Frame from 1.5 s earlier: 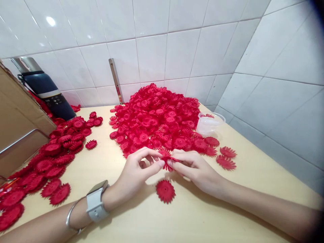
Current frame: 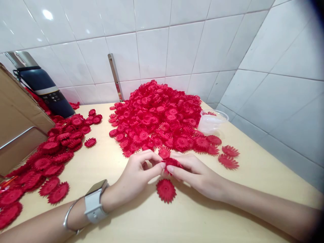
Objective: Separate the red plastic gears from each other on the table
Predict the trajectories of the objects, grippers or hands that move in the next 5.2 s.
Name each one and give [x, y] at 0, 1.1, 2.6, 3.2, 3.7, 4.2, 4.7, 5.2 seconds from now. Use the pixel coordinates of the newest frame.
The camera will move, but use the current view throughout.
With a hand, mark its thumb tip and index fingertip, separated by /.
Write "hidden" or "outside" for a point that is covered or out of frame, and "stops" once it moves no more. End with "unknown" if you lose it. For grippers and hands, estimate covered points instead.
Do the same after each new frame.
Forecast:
left hand: [166, 165]/[165, 171] [166, 164]/[167, 168] [166, 165]/[167, 170] [168, 170]/[170, 174] [168, 169]/[169, 171] [167, 165]/[168, 164] [166, 166]/[169, 166] [165, 165]/[169, 167]
right hand: [167, 167]/[179, 180] [171, 158]/[187, 175] [173, 153]/[186, 167] [172, 153]/[184, 169] [170, 155]/[185, 170] [172, 157]/[183, 173] [170, 159]/[177, 169] [170, 159]/[172, 162]

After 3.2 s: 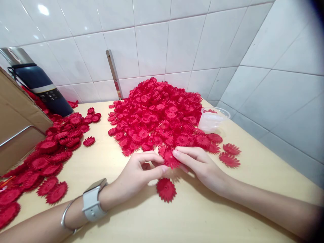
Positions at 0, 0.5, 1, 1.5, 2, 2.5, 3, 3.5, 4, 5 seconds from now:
red spiky gear-shaped piece: [172, 159] [172, 158] [173, 164] [172, 165] [170, 163] [170, 166] [171, 166] [170, 171] [172, 165] [173, 168]
left hand: [168, 169]/[170, 173] [168, 168]/[169, 170] [167, 164]/[168, 162] [166, 166]/[169, 165] [165, 164]/[169, 166] [165, 161]/[166, 162] [163, 159]/[166, 165] [164, 161]/[166, 167] [165, 160]/[166, 160] [167, 163]/[167, 170]
right hand: [172, 152]/[185, 168] [170, 153]/[185, 169] [172, 156]/[183, 172] [170, 158]/[178, 168] [170, 158]/[172, 161] [170, 161]/[173, 166] [170, 159]/[171, 164] [168, 171]/[173, 181] [169, 160]/[186, 177] [169, 163]/[184, 183]

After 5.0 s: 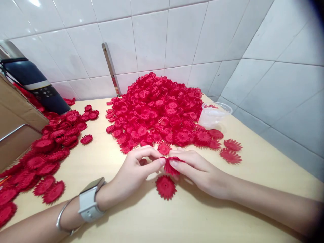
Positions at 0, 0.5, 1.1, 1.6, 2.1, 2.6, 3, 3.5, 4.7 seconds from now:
red spiky gear-shaped piece: [172, 166] [173, 163] [174, 162] [169, 167] [172, 163] [175, 149] [173, 163] [177, 154] [170, 159]
left hand: [166, 161]/[166, 168] [164, 159]/[165, 167] [167, 161]/[167, 169] [165, 161]/[166, 166] [165, 160]/[165, 165] [163, 155]/[164, 162] [168, 163]/[168, 170] [163, 155]/[164, 156] [167, 157]/[166, 156]
right hand: [169, 161]/[184, 181] [168, 159]/[185, 178] [168, 156]/[187, 173] [167, 161]/[187, 179] [170, 152]/[188, 177] [171, 153]/[178, 167] [177, 160]/[162, 147] [171, 152]/[179, 175] [168, 161]/[169, 174]

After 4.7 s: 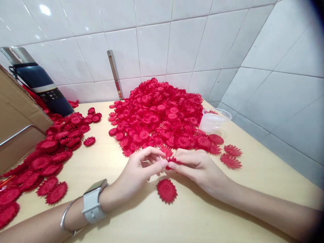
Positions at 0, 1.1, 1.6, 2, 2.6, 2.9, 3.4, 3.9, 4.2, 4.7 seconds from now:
red spiky gear-shaped piece: [172, 163] [170, 163] [171, 162] [167, 156] [169, 163] [167, 163] [159, 160] [156, 162] [166, 170] [166, 162]
left hand: [169, 161]/[168, 160] [169, 166]/[167, 166] [170, 167]/[168, 169] [165, 159]/[163, 160] [167, 163]/[166, 168] [165, 164]/[164, 168] [159, 154]/[155, 171] [159, 152]/[144, 172] [165, 158]/[154, 185] [161, 166]/[152, 180]
right hand: [169, 164]/[170, 177] [174, 163]/[172, 165] [176, 163]/[182, 167] [172, 162]/[175, 155] [172, 164]/[170, 167] [172, 162]/[178, 176] [173, 155]/[176, 170] [171, 158]/[177, 173] [165, 167]/[173, 183] [171, 161]/[183, 176]

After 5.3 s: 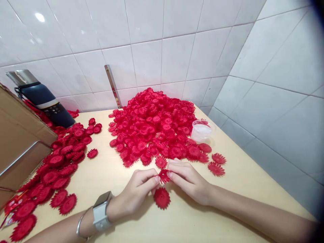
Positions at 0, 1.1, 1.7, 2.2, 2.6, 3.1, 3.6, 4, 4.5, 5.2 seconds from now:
red spiky gear-shaped piece: [164, 176] [168, 177] [168, 178] [169, 179] [170, 188] [174, 182] [165, 114] [171, 98] [168, 105] [169, 107]
left hand: [160, 178]/[154, 192] [161, 176]/[159, 191] [162, 177]/[165, 178] [162, 178]/[164, 177] [160, 173]/[162, 176] [156, 167]/[157, 168] [167, 125]/[168, 124] [167, 109]/[168, 105] [165, 112]/[167, 109] [168, 116]/[170, 114]
right hand: [167, 171]/[169, 185] [166, 172]/[177, 188] [164, 175]/[171, 191] [164, 177]/[172, 193] [170, 174]/[180, 188] [169, 181]/[172, 186] [166, 111]/[157, 109] [176, 100]/[180, 94] [173, 105]/[174, 111] [174, 109]/[174, 117]

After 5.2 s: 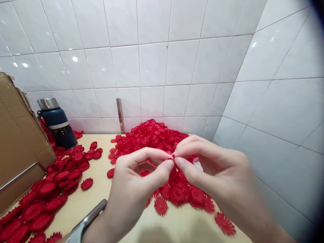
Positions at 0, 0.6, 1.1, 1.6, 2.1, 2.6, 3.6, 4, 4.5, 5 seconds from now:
red spiky gear-shaped piece: [173, 158] [175, 159] [176, 161] [174, 161] [176, 159] [173, 154] [173, 166] [175, 171] stops
left hand: [172, 165]/[174, 164] [173, 164]/[175, 163] [172, 161]/[174, 163] [173, 164]/[173, 164] [173, 163]/[178, 159] [173, 164]/[176, 162] [171, 170]/[175, 172] [168, 169]/[173, 175] [170, 168]/[174, 176] [171, 167]/[177, 174]
right hand: [177, 160]/[178, 169] [178, 159]/[180, 172] [179, 162]/[185, 175] [177, 161]/[181, 177] [180, 160]/[184, 170] [183, 162]/[179, 169] [181, 169]/[177, 181] [178, 172]/[177, 180] [179, 173]/[178, 182] [184, 167]/[180, 180]

